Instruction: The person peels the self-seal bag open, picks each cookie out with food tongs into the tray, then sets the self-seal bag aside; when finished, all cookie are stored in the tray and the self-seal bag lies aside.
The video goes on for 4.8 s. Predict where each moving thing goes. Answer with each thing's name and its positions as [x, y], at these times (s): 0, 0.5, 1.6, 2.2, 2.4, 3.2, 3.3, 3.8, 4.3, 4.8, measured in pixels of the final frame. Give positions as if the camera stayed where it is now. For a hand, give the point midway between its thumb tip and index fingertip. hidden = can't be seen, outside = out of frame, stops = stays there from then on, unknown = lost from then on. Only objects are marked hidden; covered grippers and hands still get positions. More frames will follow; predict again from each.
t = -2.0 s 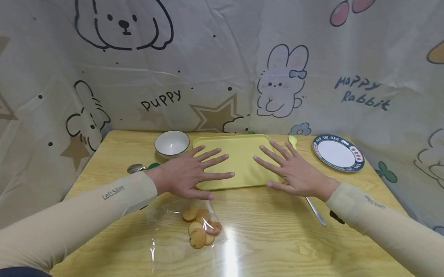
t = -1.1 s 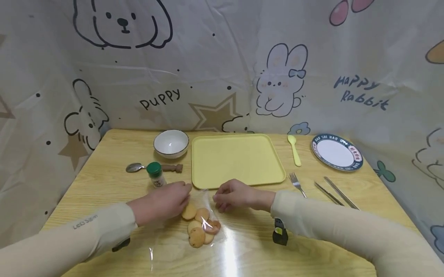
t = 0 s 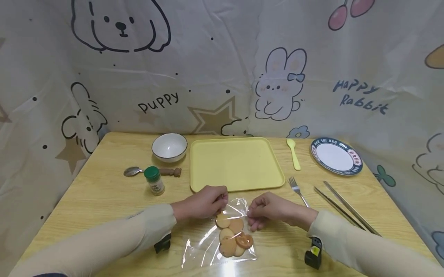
clear self-seal bag: [221, 235] [222, 233] [222, 231] [222, 232] [222, 232] [223, 230] [224, 230] [224, 230] [226, 228] [227, 228]
right hand: [247, 214] [243, 198] [245, 199] [247, 200] [249, 200] [251, 198] [249, 203] [249, 205] [257, 205] [252, 215]

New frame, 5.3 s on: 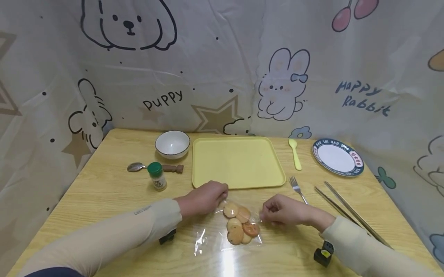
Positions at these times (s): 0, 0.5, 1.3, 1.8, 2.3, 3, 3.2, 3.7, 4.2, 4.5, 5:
clear self-seal bag: [228, 223] [228, 222] [228, 222] [230, 223] [230, 224] [231, 225] [230, 224] [230, 222] [230, 222] [230, 221] [234, 215]
left hand: [225, 195] [226, 195] [227, 195] [228, 195] [228, 196] [227, 197] [227, 195] [227, 192] [223, 206] [220, 206] [223, 199]
right hand: [264, 217] [256, 226] [260, 232] [266, 237] [262, 241] [268, 213] [260, 214] [256, 211] [256, 210] [256, 211] [259, 202]

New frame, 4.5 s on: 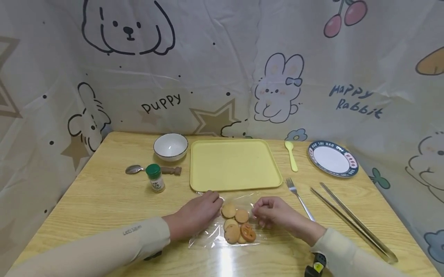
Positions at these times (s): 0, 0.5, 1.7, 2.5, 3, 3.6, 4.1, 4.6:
clear self-seal bag: [228, 222] [232, 216] stops
metal food tongs: [353, 222] [353, 222] [352, 220] [335, 194] [299, 202] [277, 201] [273, 203] [278, 204]
round golden cookie: [229, 210] [229, 210] [229, 210] [229, 210] [229, 210] [229, 210] [228, 202] [234, 201]
left hand: [218, 206] [221, 200] [221, 198] stops
right hand: [253, 211] [256, 202] [346, 217] [339, 203] [303, 205] [280, 202] [277, 205] [285, 207]

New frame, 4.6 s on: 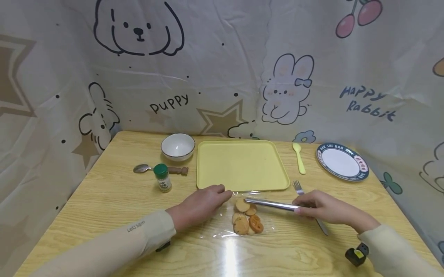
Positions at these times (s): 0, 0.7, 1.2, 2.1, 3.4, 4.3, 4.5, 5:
metal food tongs: [286, 207] [315, 188] [261, 153] [244, 156] [315, 190] [290, 203] [288, 203] [285, 196]
round golden cookie: [242, 204] [271, 181] [228, 148] [215, 151] stops
round brown cookie: [250, 210] [250, 210] [250, 210] [250, 210] [250, 210] [250, 210] [245, 204] [242, 197]
right hand: [293, 210] [320, 192] [267, 160] [250, 157] [319, 191] [293, 202] [293, 202] [291, 197]

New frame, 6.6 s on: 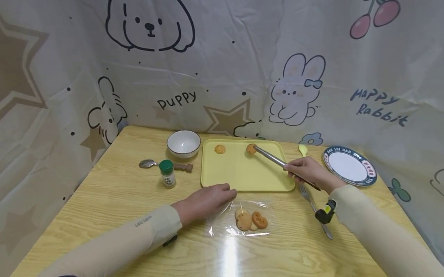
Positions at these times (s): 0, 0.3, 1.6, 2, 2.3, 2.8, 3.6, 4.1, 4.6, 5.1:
metal food tongs: [286, 166] [276, 165] [329, 206] [313, 219] [307, 221] [301, 218] [325, 206] [308, 169] [295, 165] [297, 155]
pretzel-shaped cookie: [259, 220] [259, 220] [259, 220] [259, 220] [259, 220] [259, 220] [279, 199] [270, 154] [263, 151] [261, 152]
right hand: [283, 169] [273, 167] [332, 208] [320, 221] [311, 222] [304, 220] [328, 208] [306, 173] [292, 168] [296, 162]

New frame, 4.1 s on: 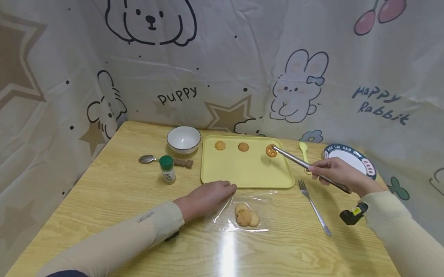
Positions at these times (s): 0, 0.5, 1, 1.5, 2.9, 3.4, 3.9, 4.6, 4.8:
metal food tongs: [309, 167] [295, 162] [297, 153] [326, 186] [296, 214] [295, 215] [291, 219] [310, 216] [331, 214]
pretzel-shaped cookie: [271, 151] [264, 148] stops
cookie with dark chips: [243, 218] [243, 218] [243, 218] [243, 218] [243, 218] [243, 218] [240, 220] [260, 208] [277, 202]
right hand: [306, 171] [292, 165] [296, 160] [329, 189] [301, 218] [303, 220] [300, 222] [317, 219] [335, 217]

